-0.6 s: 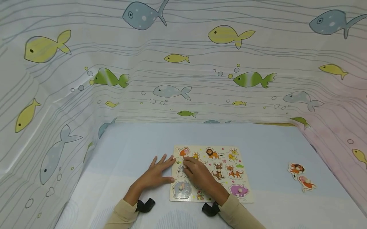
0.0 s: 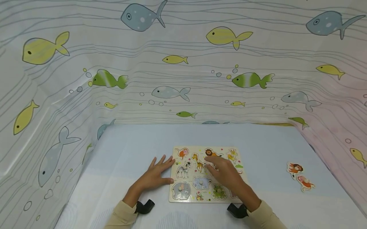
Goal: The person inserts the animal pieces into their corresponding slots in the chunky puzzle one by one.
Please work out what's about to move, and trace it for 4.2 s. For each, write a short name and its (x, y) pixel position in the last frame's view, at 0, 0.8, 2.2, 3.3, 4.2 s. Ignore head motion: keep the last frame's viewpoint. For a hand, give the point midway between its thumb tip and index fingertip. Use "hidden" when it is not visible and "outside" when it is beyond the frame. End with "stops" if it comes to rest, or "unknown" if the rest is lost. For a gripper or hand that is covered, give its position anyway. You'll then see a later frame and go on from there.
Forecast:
lion puzzle piece: (295, 169) hidden (294, 169) (294, 169) (288, 163)
right hand: (202, 164) (274, 159) (296, 166) (297, 168) (288, 160)

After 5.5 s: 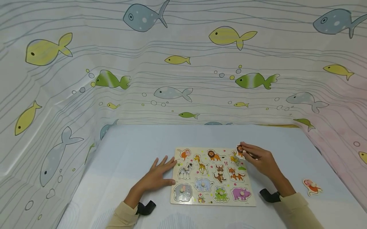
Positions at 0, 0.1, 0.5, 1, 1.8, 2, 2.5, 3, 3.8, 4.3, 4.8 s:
lion puzzle piece: (243, 151) (240, 150) (230, 149) (221, 148) (215, 153) stops
right hand: (240, 152) (238, 151) (228, 148) (219, 148) (212, 152) (211, 152) (210, 154) (210, 155) (209, 155) (218, 145) (254, 152)

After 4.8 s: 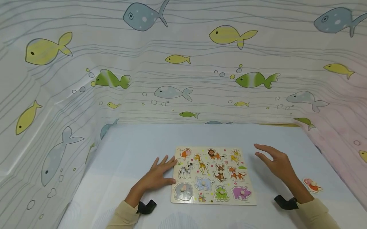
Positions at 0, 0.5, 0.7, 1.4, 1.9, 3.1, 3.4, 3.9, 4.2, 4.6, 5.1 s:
monkey puzzle piece: (312, 185) (312, 185) (312, 185) (312, 185) (311, 185) (311, 185) (311, 185) (296, 176) (281, 167) (256, 158) (234, 152)
right hand: (254, 151) (290, 158) (303, 165) (315, 180) (312, 182) (310, 182) (310, 183) (296, 174) (280, 165) (254, 157) (232, 151)

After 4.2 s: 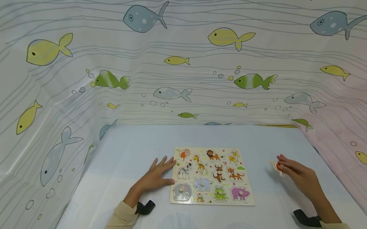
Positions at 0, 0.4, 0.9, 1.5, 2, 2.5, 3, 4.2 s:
monkey puzzle piece: (279, 167) (254, 158) (232, 152) (216, 150) (200, 149) (189, 151) (183, 153) (182, 154)
right hand: (278, 165) (252, 157) (231, 152) (212, 150) (196, 149) (185, 151) (180, 153) (178, 154)

